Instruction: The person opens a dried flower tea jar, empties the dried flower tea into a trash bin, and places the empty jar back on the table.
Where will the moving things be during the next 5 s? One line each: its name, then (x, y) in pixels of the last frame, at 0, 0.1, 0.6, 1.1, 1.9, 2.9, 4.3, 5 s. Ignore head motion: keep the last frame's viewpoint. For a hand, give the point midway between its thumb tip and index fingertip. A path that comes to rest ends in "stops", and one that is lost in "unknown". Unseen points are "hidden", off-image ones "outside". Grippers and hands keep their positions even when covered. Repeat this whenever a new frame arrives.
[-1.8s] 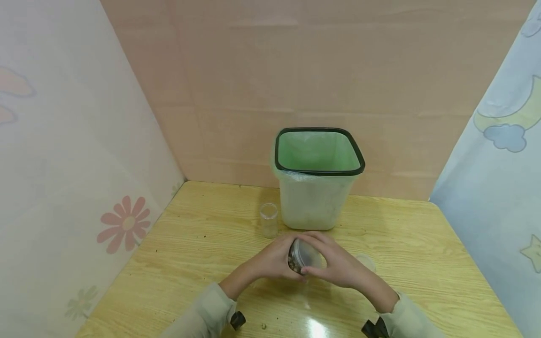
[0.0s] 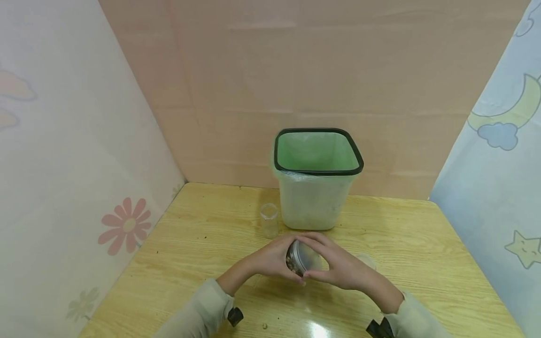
right hand: (304, 258) (304, 258) (308, 245) (305, 250) (307, 249) (303, 255) (304, 253) (303, 248)

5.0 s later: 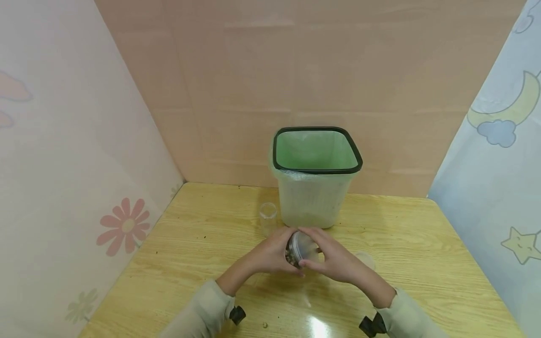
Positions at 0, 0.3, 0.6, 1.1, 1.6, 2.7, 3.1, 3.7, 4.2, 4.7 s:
clear jar of dried flower tea: (291, 253) (287, 258) (287, 259) (289, 251) (287, 256) (290, 251) (288, 255) (288, 250) (290, 246) (286, 243)
translucent round jar lid: (303, 247) (303, 255) (302, 256) (301, 245) (302, 252) (304, 246) (304, 252) (308, 247) (315, 242) (327, 236)
left hand: (309, 256) (309, 262) (308, 261) (304, 255) (306, 259) (306, 255) (306, 258) (303, 256) (301, 252) (297, 247)
right hand: (303, 247) (302, 258) (303, 258) (305, 244) (302, 252) (302, 243) (300, 253) (306, 248) (311, 244) (323, 237)

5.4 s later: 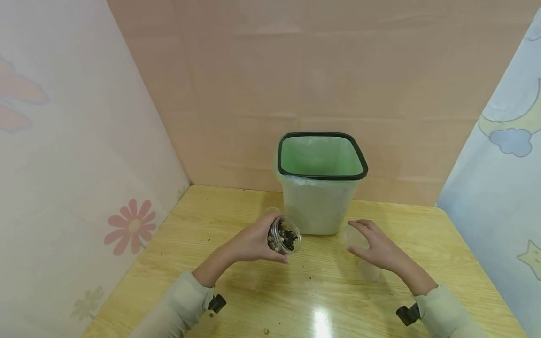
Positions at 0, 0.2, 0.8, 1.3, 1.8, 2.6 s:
clear jar of dried flower tea: (282, 236) (279, 232) (269, 217) (268, 209) (267, 201) (265, 186)
translucent round jar lid: (356, 238) (363, 237) (381, 241) (387, 248) (389, 253) (388, 258)
left hand: (292, 241) (289, 237) (279, 223) (278, 215) (277, 206) (276, 192)
right hand: (354, 237) (361, 235) (383, 240) (390, 246) (391, 252) (391, 257)

